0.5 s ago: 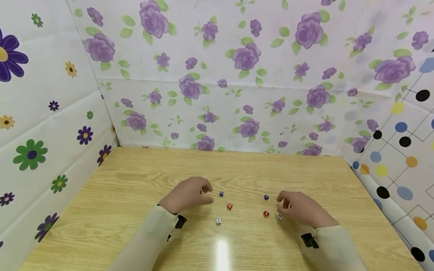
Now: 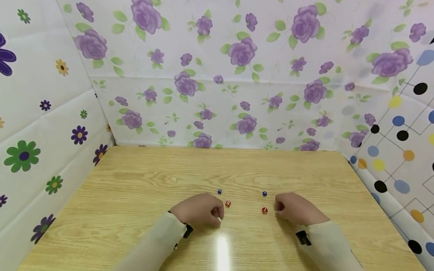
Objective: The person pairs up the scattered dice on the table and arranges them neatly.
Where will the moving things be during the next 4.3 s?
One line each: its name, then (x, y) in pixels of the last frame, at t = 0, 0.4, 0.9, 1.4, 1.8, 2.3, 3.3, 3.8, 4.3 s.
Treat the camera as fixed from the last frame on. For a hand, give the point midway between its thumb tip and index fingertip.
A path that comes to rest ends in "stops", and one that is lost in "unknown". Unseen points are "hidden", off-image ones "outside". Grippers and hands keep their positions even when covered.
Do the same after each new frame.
white die: (218, 219) (218, 219) (218, 221) (219, 223) (219, 223) (218, 225) (223, 230) (224, 233) (226, 234)
white die: (277, 213) hidden hidden hidden (274, 226) (271, 230) (260, 233) (255, 238) (254, 238)
left hand: (217, 219) (216, 219) (210, 218) (216, 220) (216, 220) (215, 223) (219, 229) stops
right hand: (272, 211) (273, 210) (277, 212) (271, 224) (269, 226) (269, 228) (257, 231) (251, 234) (252, 234)

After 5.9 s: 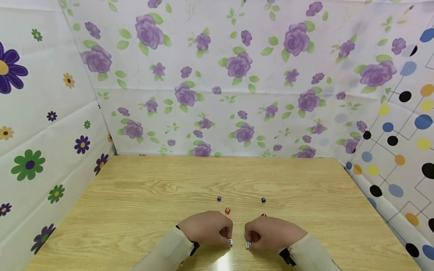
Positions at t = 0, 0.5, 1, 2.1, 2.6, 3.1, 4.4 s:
white die: (248, 245) (247, 246) (246, 244) (243, 245) (242, 245) (238, 244) (238, 244)
left hand: (226, 239) (227, 240) (227, 240) (227, 240) (227, 242) (228, 241) (224, 219)
right hand: (247, 242) (246, 242) (245, 241) (241, 243) (241, 243) (237, 243) (254, 215)

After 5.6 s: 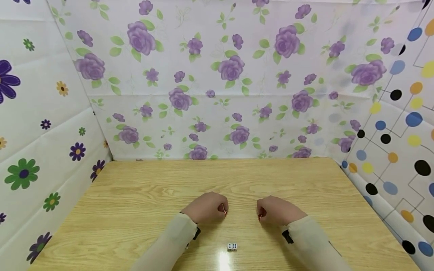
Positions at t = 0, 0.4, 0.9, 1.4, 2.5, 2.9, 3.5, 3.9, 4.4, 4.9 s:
red die: (260, 217) (260, 217) (254, 213) (253, 213) (247, 215) (243, 215) (241, 215) (240, 216) stops
right hand: (257, 215) (257, 215) (251, 211) (250, 211) (244, 213) (241, 213) (239, 214) stops

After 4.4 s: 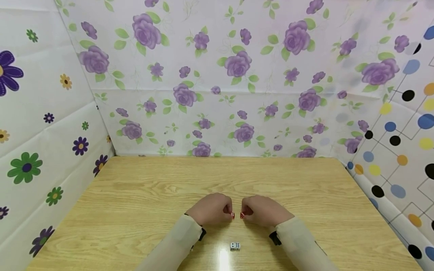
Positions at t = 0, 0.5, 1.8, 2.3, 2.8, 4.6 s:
right hand: (241, 214) (240, 214) (237, 216) (236, 216) (236, 216) (259, 198)

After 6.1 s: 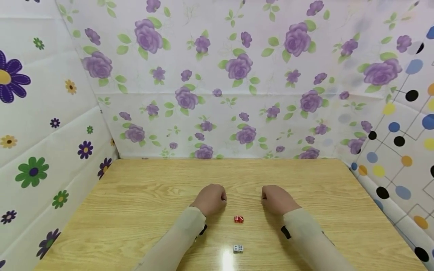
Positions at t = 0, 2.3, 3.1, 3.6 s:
right hand: (260, 198) (240, 198) stops

